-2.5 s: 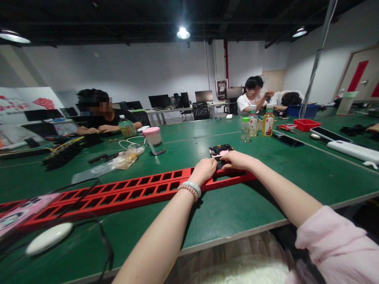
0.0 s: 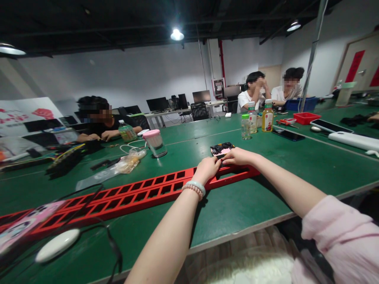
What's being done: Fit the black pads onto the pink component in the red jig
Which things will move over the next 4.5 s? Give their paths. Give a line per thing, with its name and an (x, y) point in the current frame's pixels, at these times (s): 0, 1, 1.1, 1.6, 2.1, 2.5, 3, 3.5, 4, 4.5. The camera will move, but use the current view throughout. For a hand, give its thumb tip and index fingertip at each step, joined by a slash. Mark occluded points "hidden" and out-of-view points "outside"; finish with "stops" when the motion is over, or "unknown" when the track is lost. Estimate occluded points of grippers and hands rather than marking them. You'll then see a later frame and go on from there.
small black pad: hidden hidden hidden hidden hidden (215, 150) (218, 151) (221, 149) (226, 140) (229, 153)
right hand: (225, 164)/(222, 164) (224, 164)/(222, 165) (224, 163)/(223, 165) (224, 162)/(225, 165) (221, 164)/(218, 161) (219, 154)/(211, 146) (223, 155)/(217, 154) (228, 154)/(220, 151) (228, 144)/(224, 139) (227, 155)/(227, 152)

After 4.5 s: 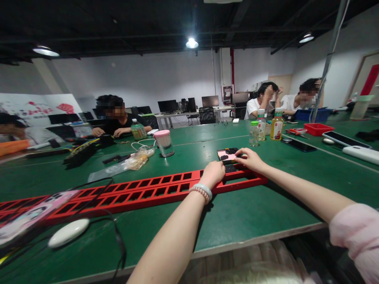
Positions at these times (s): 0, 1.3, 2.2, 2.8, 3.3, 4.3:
small black pad: (237, 157) (232, 164) (229, 166) stops
left hand: (224, 165)/(223, 168) (225, 169)/(227, 168) (228, 172)/(225, 171) stops
right hand: (235, 159)/(235, 156) (235, 171)/(230, 161) (236, 170)/(231, 161) (236, 170)/(230, 163) (236, 171)/(230, 163) (236, 171)/(233, 170)

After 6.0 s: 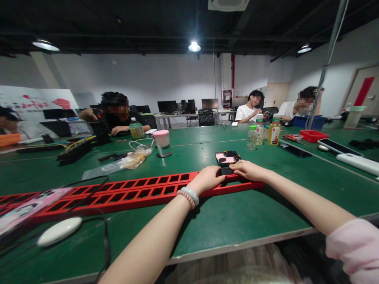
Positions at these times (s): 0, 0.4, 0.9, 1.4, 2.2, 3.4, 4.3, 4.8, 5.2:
small black pad: (229, 159) (229, 159) (222, 160) (222, 155) (237, 160) (235, 169) stops
right hand: (234, 173)/(230, 174) (233, 170)/(227, 165) (222, 162)/(217, 160) (224, 157)/(218, 153) (238, 169)/(235, 158) (239, 171)/(236, 167) stops

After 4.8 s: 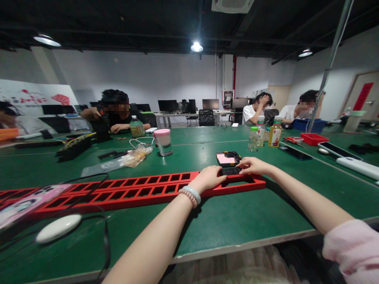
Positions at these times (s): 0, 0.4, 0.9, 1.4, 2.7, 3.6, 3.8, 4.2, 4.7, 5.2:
small black pad: (236, 170) (236, 170) (235, 170) (236, 169) (233, 170) (225, 177) stops
right hand: (241, 174)/(236, 168) (241, 174)/(236, 170) (238, 172)/(236, 174) (235, 161)/(233, 160) (234, 165)/(232, 166) (228, 179)/(222, 176) (228, 182)/(223, 180) (227, 181)/(222, 180) (228, 186)/(223, 176) (227, 187)/(223, 181)

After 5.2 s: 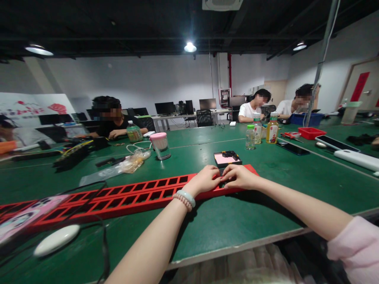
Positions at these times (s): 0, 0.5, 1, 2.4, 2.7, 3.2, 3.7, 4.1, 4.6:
right hand: (225, 188)/(221, 183) (225, 189)/(219, 178) (224, 190)/(220, 181) (226, 189)/(224, 187) (226, 188)/(223, 185) (224, 181)/(226, 185) (225, 182)/(229, 188) (225, 183)/(228, 187) (229, 167)/(226, 167)

